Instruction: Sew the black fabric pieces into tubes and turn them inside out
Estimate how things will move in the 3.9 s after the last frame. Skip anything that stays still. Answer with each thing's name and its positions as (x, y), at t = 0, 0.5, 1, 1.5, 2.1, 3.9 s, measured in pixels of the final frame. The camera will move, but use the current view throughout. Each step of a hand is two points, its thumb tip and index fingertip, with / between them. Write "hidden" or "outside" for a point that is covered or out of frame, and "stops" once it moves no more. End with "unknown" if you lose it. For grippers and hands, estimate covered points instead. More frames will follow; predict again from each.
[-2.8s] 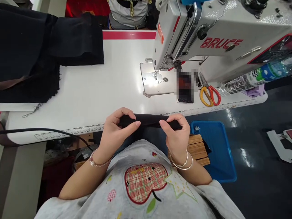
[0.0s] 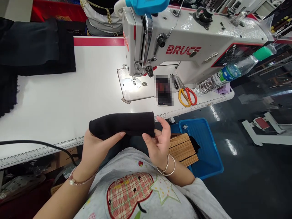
small black fabric tube: (123, 124) (122, 123) (126, 117) (119, 110) (116, 108) (116, 111)
left hand: (125, 135)/(118, 122) (124, 130)/(118, 123) (127, 125)/(125, 121) (119, 114)/(120, 106) unknown
right hand: (144, 134)/(154, 119) (138, 132)/(139, 130) (131, 126)/(133, 124) (123, 123)/(120, 123) (109, 151)/(109, 130) (119, 129)/(114, 123)

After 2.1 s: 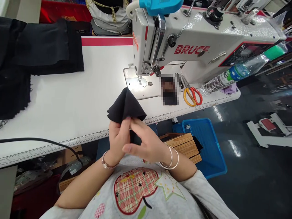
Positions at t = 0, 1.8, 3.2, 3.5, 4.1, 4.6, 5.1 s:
right hand: (121, 148)/(119, 128) (127, 127)/(122, 121) (134, 122)/(130, 121) (133, 124)/(127, 122) (130, 123)/(124, 123) (129, 127)/(124, 125) (125, 130)/(120, 123)

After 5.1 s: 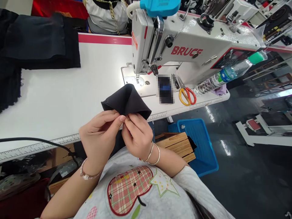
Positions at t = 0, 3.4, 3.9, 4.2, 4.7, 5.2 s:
small black fabric tube: (127, 102) (123, 137) (126, 153) (130, 145) (130, 130) (132, 131)
left hand: (122, 118)/(120, 119) (120, 131)/(122, 132) (119, 143)/(120, 150) (122, 133)/(126, 151) (125, 126)/(134, 130) (127, 127)/(136, 129)
right hand: (124, 125)/(118, 118) (132, 122)/(131, 116) (132, 128)/(130, 139) (140, 126)/(131, 133) (138, 133)/(135, 120) (141, 134)/(136, 126)

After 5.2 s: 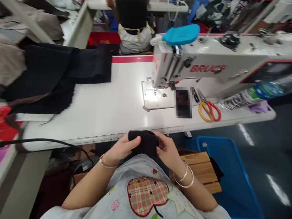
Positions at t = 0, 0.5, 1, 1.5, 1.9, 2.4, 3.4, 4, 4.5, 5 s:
small black fabric tube: (145, 142) (133, 145) (132, 150) (139, 135) (148, 131) (146, 130) (146, 132) (150, 133) stops
left hand: (141, 138)/(149, 141) (124, 136)/(131, 154) (127, 146)/(133, 164) (143, 139)/(141, 137) (150, 135)/(143, 126) (149, 132)/(135, 128) (144, 132)/(131, 127) (143, 134)/(136, 137) (145, 134)/(145, 141) (149, 137)/(143, 141)
right hand: (153, 147)/(149, 137) (150, 136)/(143, 133) (148, 140)/(141, 136) (145, 139)/(142, 144) (153, 134)/(151, 134) (153, 131)/(153, 128) (150, 134)/(149, 132) (158, 135)/(151, 136) (158, 138)/(152, 139) (154, 137)/(152, 137)

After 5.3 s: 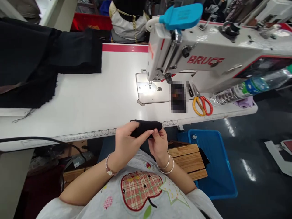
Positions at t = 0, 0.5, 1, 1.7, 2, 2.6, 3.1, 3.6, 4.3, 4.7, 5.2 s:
small black fabric tube: (146, 127) (143, 126) (146, 126) (149, 127) (148, 126) (148, 124) (147, 126) (137, 130) (135, 115) (126, 109) (117, 100)
left hand: (150, 129)/(139, 136) (146, 126)/(129, 138) (145, 126)/(132, 137) (152, 132)/(153, 132) (149, 127)/(150, 135) (155, 129)/(144, 136) (146, 124)/(142, 134) (136, 124)/(145, 123) (121, 101)/(139, 100) (109, 95)/(129, 91) (96, 94)/(111, 81)
right hand: (154, 129)/(151, 126) (149, 128)/(146, 127) (146, 129)/(146, 127) (150, 126)/(152, 130) (153, 124)/(152, 130) (156, 121)/(153, 122) (156, 123)/(153, 131) (145, 124)/(152, 135) (142, 107)/(150, 118) (138, 110)/(146, 117) (130, 119)/(126, 117)

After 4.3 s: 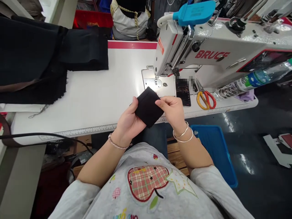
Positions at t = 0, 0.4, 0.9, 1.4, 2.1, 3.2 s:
small black fabric tube: (149, 107) (142, 101) (134, 93) (136, 94) (135, 94) (145, 94)
left hand: (135, 95)/(151, 93) (126, 88)/(144, 85) (115, 88)/(127, 76) (117, 91)/(130, 81) (119, 90)/(132, 80) (131, 87)/(143, 79)
right hand: (157, 99)/(162, 110) (155, 101)/(161, 108) (146, 110)/(142, 109) (146, 113)/(143, 106) (148, 109)/(149, 116) (171, 96)/(168, 89)

